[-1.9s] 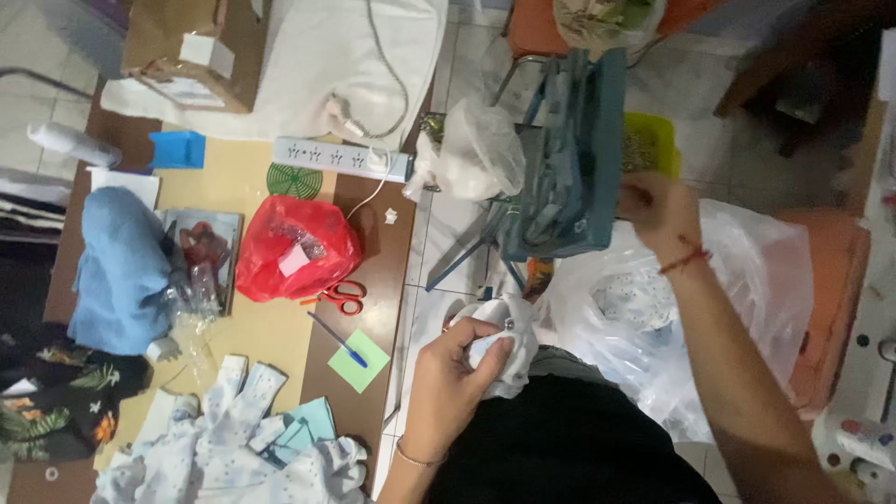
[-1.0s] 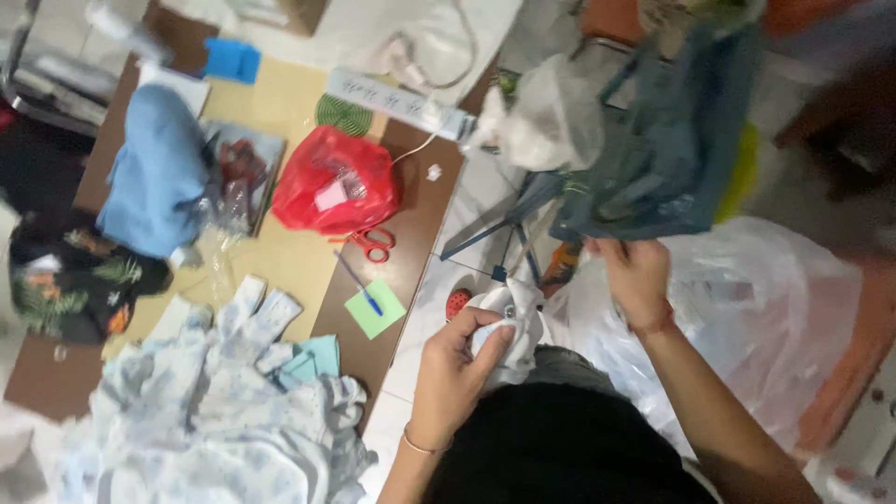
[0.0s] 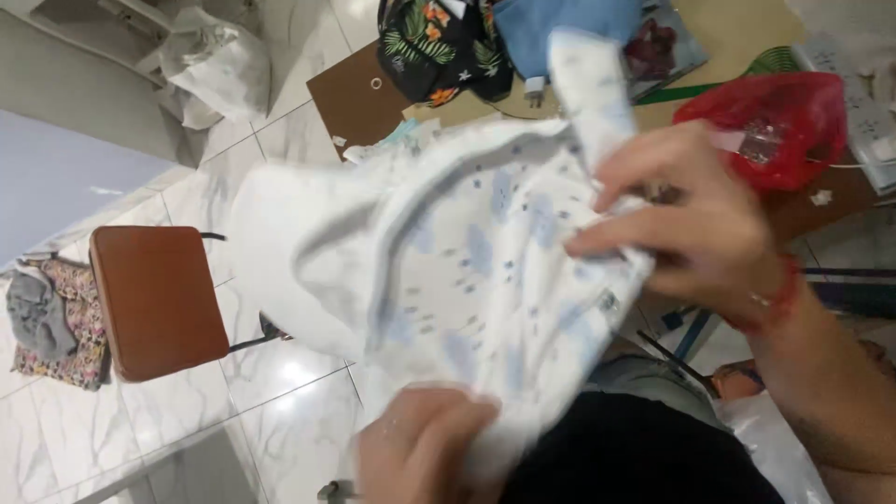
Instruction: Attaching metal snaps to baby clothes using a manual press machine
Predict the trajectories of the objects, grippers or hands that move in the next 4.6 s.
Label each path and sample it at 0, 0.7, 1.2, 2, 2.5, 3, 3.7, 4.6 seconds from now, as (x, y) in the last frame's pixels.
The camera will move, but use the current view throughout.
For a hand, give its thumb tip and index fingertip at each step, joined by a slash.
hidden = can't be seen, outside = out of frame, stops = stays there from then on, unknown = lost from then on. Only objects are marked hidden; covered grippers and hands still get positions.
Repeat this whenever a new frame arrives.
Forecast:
white baby garment with blue print: (455, 287) (480, 275) (478, 271) (479, 284) (484, 259) (482, 275) (477, 271) (457, 280)
left hand: (500, 441)/(490, 399) (436, 269)/(420, 246) (424, 244)/(410, 250) (499, 342)/(484, 318) (497, 225)/(485, 205) (447, 291)/(453, 293) (513, 258)/(496, 205) (428, 300)/(433, 286)
right hand: (581, 267)/(572, 242) (482, 222)/(484, 206) (504, 246)/(498, 223) (540, 201)/(545, 197) (545, 170)/(553, 161) (564, 277)/(554, 266) (565, 286)/(564, 262) (475, 275)/(477, 264)

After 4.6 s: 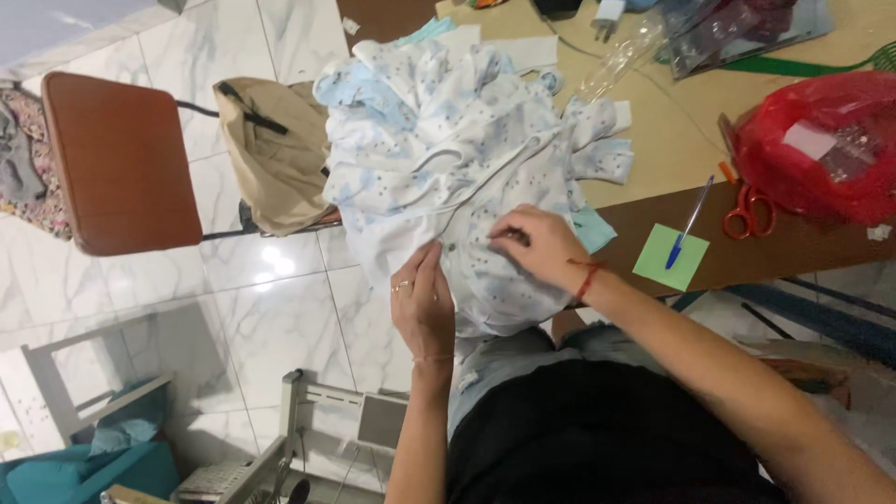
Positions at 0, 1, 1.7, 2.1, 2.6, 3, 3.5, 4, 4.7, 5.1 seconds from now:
white baby garment with blue print: (469, 245) (530, 252) outside outside outside outside outside outside outside outside
left hand: (432, 263)/(441, 250) (565, 287)/(560, 293) outside outside outside outside outside outside outside outside
right hand: (490, 242)/(494, 230) (573, 296)/(574, 285) outside outside outside outside outside outside outside outside

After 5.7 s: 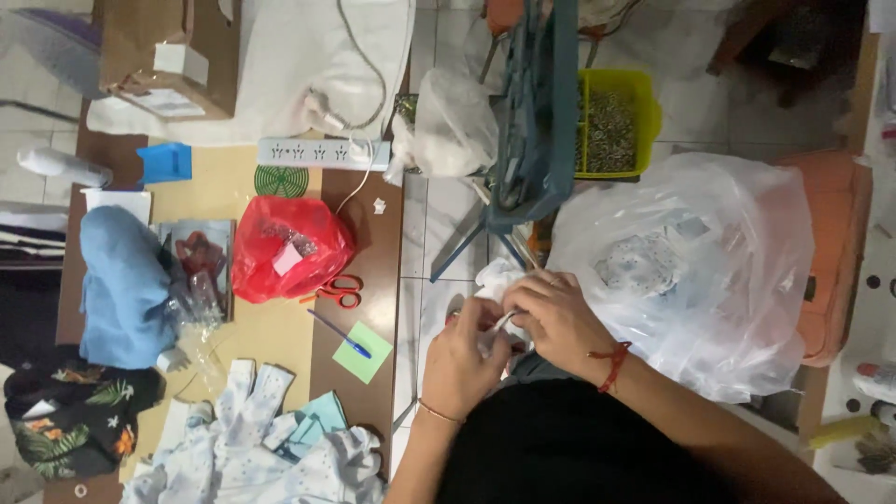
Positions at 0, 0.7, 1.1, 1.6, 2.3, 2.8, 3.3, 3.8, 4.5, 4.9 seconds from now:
white baby garment with blue print: (504, 308) (498, 306) (481, 312) (475, 302) (476, 299) (481, 296) (481, 300) (480, 299) (470, 302) (473, 303)
left hand: (503, 337)/(498, 316) (486, 334)/(471, 340) (471, 335)/(456, 341) (467, 329)/(461, 329) (471, 327)/(466, 303) (475, 325)/(471, 320) (475, 326)/(466, 327) (472, 325)/(467, 322) (465, 329)/(461, 306) (466, 330)/(462, 310)
right hand: (510, 316)/(512, 316) (570, 91)/(584, 105) (590, 96)/(596, 110) (507, 233)/(510, 234) (523, 233)/(515, 229) (597, 157)/(602, 155) (618, 140)/(605, 132) (613, 144)/(610, 139) (601, 157)/(600, 157) (607, 144)/(599, 148)

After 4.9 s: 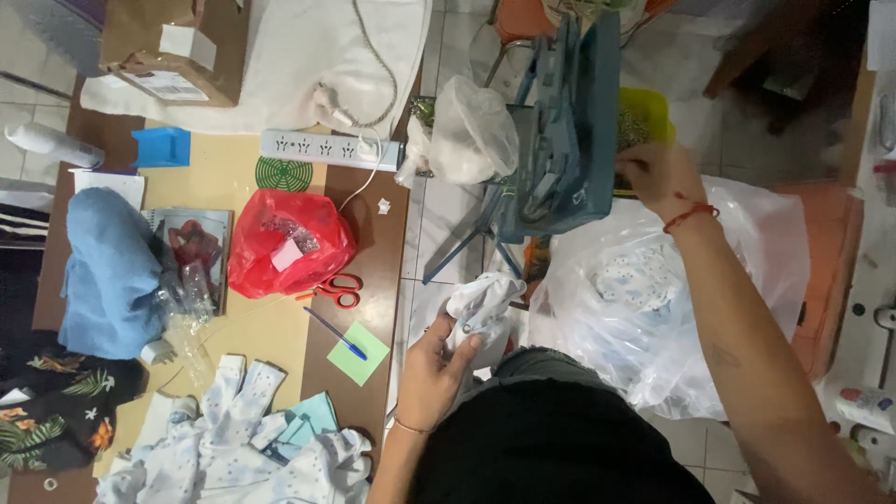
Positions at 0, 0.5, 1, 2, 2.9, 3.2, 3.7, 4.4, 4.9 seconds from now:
white baby garment with blue print: (484, 312) (487, 312) (486, 310) (488, 311) (478, 310) (479, 309) (484, 335) outside outside
left hand: (477, 339)/(472, 319) (479, 340)/(473, 330) (479, 338)/(471, 330) (480, 338)/(465, 344) (473, 339)/(463, 339) (476, 338)/(465, 340) (462, 399)/(455, 392) outside outside
right hand: (621, 161)/(612, 164) (624, 166)/(615, 160) (624, 157)/(627, 152) (635, 160)/(632, 150) (508, 232)/(524, 209) (508, 234)/(520, 217) (522, 322)/(509, 272) outside outside

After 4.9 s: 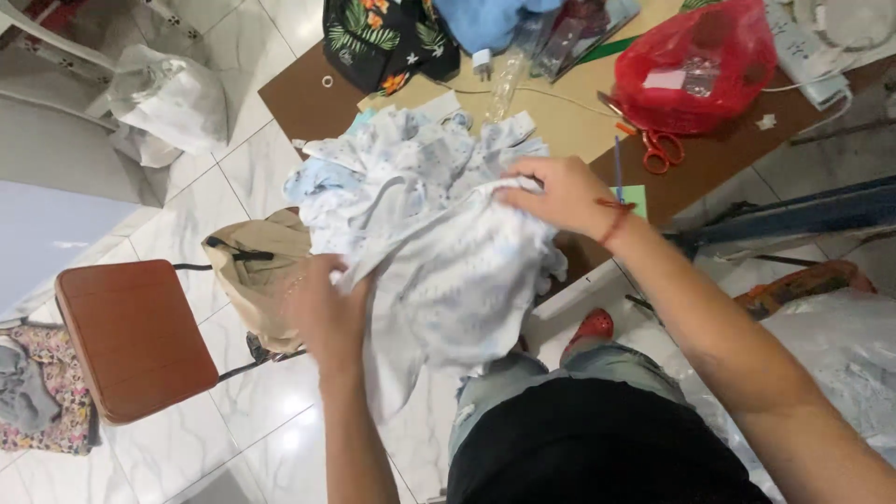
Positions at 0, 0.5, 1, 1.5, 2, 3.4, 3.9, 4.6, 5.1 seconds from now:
white baby garment with blue print: (448, 280) (435, 273) (439, 287) (444, 275) (444, 269) (440, 259) (430, 263) (431, 259) (432, 255)
left hand: (365, 276)/(343, 274) (371, 304)/(358, 308) (383, 239)/(367, 229) (385, 259)/(370, 269) (434, 330)/(428, 313) (442, 233)/(406, 180) (493, 239)/(483, 229) (491, 234)/(487, 220) (499, 229)/(486, 218)
right hand: (509, 205)/(507, 188) (458, 307)/(453, 304) (484, 275)/(486, 231) (483, 278)/(489, 260) (511, 248)/(516, 253) (505, 338)/(470, 277) (518, 226)/(506, 222) (501, 227)/(500, 223) (497, 227)/(502, 226)

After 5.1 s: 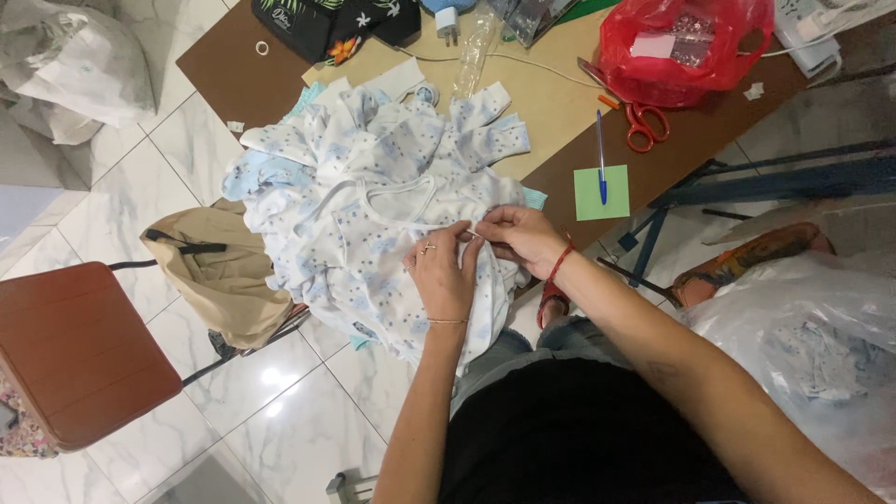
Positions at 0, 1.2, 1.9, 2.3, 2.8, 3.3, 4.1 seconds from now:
white baby garment with blue print: (409, 266) (425, 269) (480, 266) (746, 281) outside outside outside
left hand: (482, 238)/(467, 226) (347, 194)/(331, 197) (532, 290)/(508, 271) (813, 371)/(810, 345) outside outside outside
right hand: (477, 226)/(483, 223) (478, 232)/(490, 209) (522, 268)/(515, 256) (784, 338)/(777, 321) outside outside outside

